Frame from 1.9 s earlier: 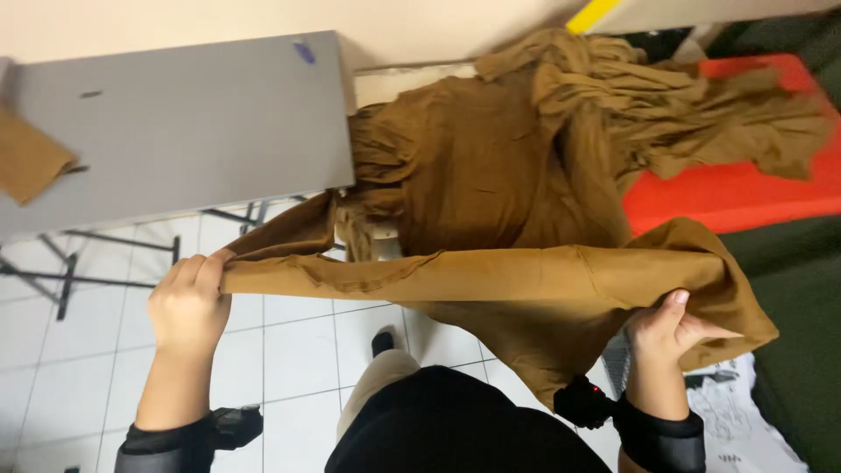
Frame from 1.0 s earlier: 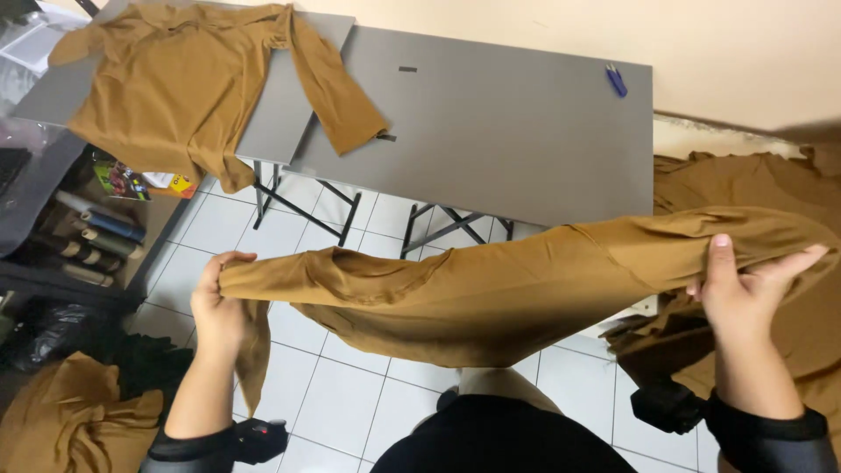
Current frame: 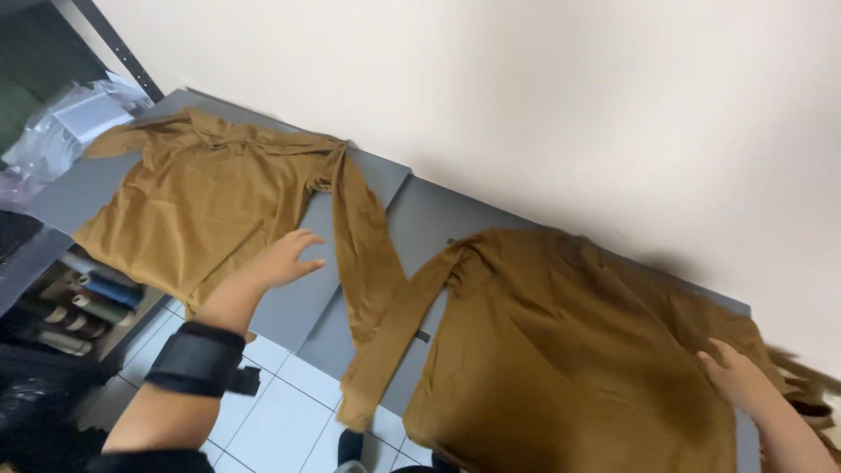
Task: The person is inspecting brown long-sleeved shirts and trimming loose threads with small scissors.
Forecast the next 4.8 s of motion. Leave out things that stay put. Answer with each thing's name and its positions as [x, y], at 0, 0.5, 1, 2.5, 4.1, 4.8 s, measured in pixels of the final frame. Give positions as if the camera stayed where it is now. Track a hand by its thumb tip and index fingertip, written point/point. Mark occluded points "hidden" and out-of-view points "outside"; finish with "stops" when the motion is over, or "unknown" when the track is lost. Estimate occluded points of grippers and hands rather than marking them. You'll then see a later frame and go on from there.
brown long-sleeved shirt: [210, 210] [210, 210] [210, 210] [232, 205] [233, 177] [206, 161]
left hand: [320, 262]/[319, 237] [180, 337]/[170, 309] [171, 306]/[161, 275] [128, 225]/[125, 220] [166, 203]/[162, 205] [147, 203]/[148, 198]
right hand: [697, 351]/[712, 335] [576, 332]/[591, 310] [389, 308]/[381, 282] [283, 141]/[294, 139] [350, 116]/[366, 107] [262, 89]/[265, 69]

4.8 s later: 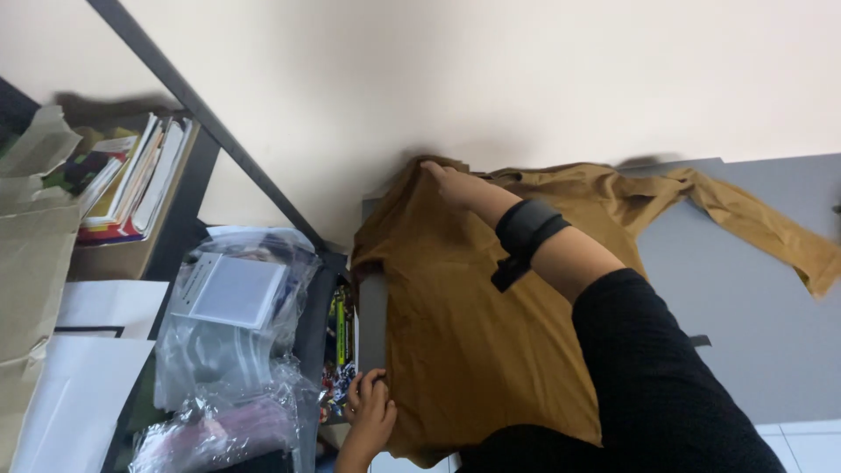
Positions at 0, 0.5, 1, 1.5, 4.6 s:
brown long-sleeved shirt: [486, 315] [594, 295] stops
left hand: [394, 404]/[389, 398] [381, 409]/[385, 373] [532, 415]/[532, 372] outside outside
right hand: [442, 194]/[427, 170] [608, 367]/[610, 317] outside outside outside

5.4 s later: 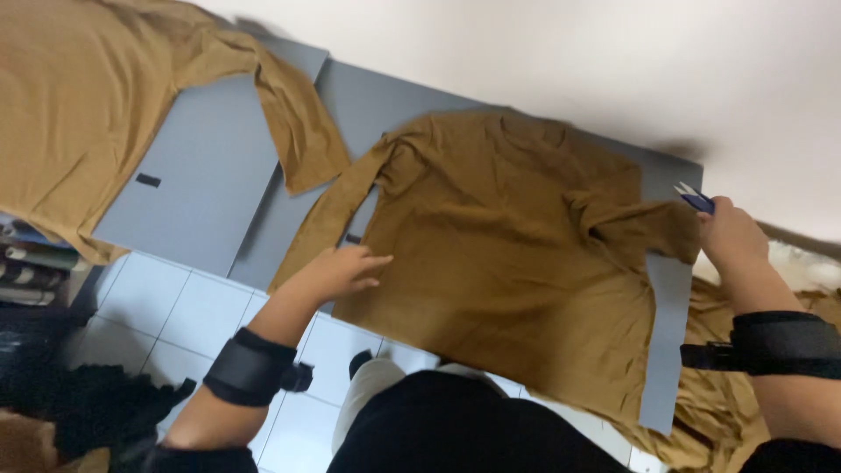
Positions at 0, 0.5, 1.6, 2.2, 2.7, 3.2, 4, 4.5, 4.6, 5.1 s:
brown long-sleeved shirt: [506, 250] [506, 250] [500, 230] [487, 231] [497, 221] [512, 230] [465, 243] [492, 213] [509, 217] [512, 236]
small blue thread scissors: [696, 200] [580, 317] [586, 373] [595, 372] [604, 356] [596, 368] [559, 123] [616, 35] [634, 18] [591, 293]
left hand: [375, 287]/[391, 259] [381, 299]/[414, 286] [282, 234]/[276, 206] [253, 253]/[237, 259] [276, 274]/[269, 265] [343, 309]/[348, 278] unknown
right hand: [702, 211]/[717, 212] [581, 331]/[595, 322] [581, 372]/[586, 377] [585, 364]/[594, 372] [588, 352]/[597, 362] [579, 361]/[592, 366] [558, 137]/[569, 109] [621, 48]/[624, 35] [635, 41]/[643, 11] [593, 297]/[587, 271]

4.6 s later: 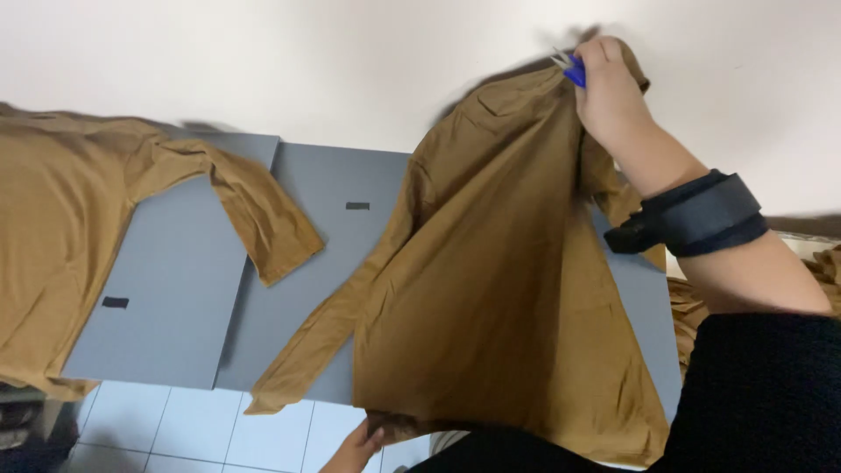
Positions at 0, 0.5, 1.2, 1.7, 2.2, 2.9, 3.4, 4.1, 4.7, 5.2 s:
brown long-sleeved shirt: [499, 263] [504, 276] [510, 279] [492, 302] [498, 307] [497, 308] [508, 304] [508, 304] [508, 304] [523, 317]
small blue thread scissors: [572, 68] [600, 318] [514, 403] [376, 450] [368, 443] [368, 451] [371, 453] outside [685, 380] [642, 247]
left hand: [384, 431]/[384, 412] [377, 421]/[365, 425] [345, 446]/[345, 448] [340, 468]/[341, 463] outside [338, 472]/[338, 469] [333, 472]/[334, 467] [316, 468]/[318, 429] [293, 374]/[289, 351] [265, 325]/[258, 318]
right hand: [580, 88]/[579, 62] [604, 322]/[589, 297] [507, 414]/[515, 392] [383, 460]/[388, 446] [379, 448]/[379, 435] [372, 464]/[379, 447] [383, 462]/[386, 455] outside [675, 379]/[689, 375] [643, 257]/[641, 225]

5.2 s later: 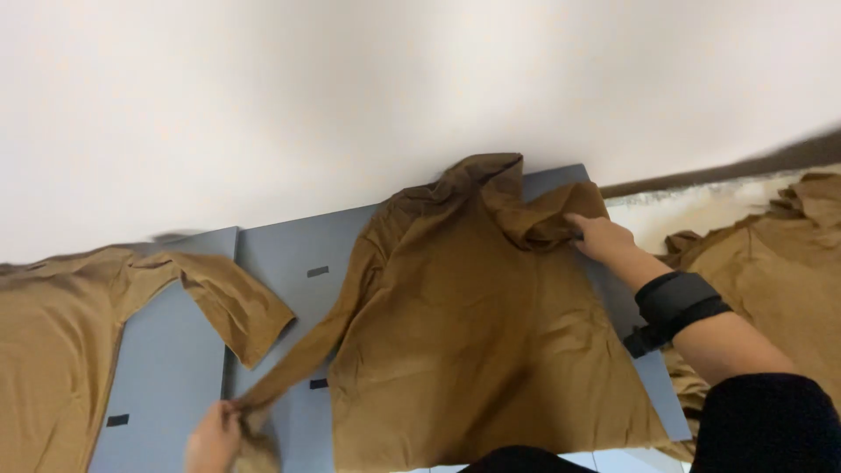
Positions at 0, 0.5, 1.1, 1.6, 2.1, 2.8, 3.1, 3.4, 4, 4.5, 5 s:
brown long-sleeved shirt: [473, 335] [439, 318] [429, 314] [430, 346] [431, 358] [439, 342] [437, 353] [434, 362] [443, 371] [435, 375] [431, 380]
small blue thread scissors: [574, 233] [628, 212] [551, 330] [566, 420] [501, 262] [451, 201] [455, 212] [468, 231] [485, 240] [472, 259] [463, 257]
left hand: [238, 412]/[231, 408] [152, 390]/[136, 387] [364, 415]/[372, 399] [355, 449]/[355, 444] [348, 468]/[346, 460] [311, 459]/[309, 447] [338, 393]/[336, 384] [398, 294]/[400, 271] [463, 250]/[456, 247] [444, 241]/[447, 236] [436, 241]/[441, 239]
right hand: [577, 242]/[568, 211] [637, 216]/[631, 212] [550, 351]/[557, 325] [571, 436]/[567, 419] [509, 268]/[506, 266] [453, 215]/[460, 209] [451, 222]/[456, 221] [457, 238]/[462, 236] [470, 240]/[474, 238] [466, 268]/[477, 254] [456, 268]/[469, 256]

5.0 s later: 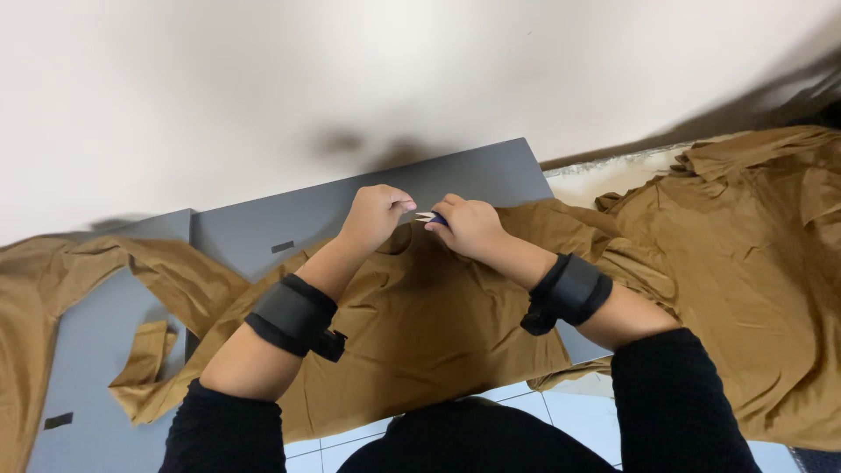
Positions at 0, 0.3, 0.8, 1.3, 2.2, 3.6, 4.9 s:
brown long-sleeved shirt: [414, 335] [413, 333] [409, 328] [406, 318] [406, 315] [423, 287] [413, 279]
small blue thread scissors: [432, 218] [421, 222] [446, 240] [559, 254] [533, 255] [530, 292] [536, 298]
left hand: [406, 204]/[411, 202] [405, 203]/[413, 200] [387, 210]/[388, 207] [209, 359]/[199, 359] [281, 391]/[258, 342] [184, 384]/[171, 361] outside
right hand: [427, 228]/[438, 217] [419, 232]/[430, 221] [440, 248]/[448, 238] [548, 256]/[559, 252] [524, 272]/[517, 233] [524, 310]/[514, 272] [529, 314]/[521, 273]

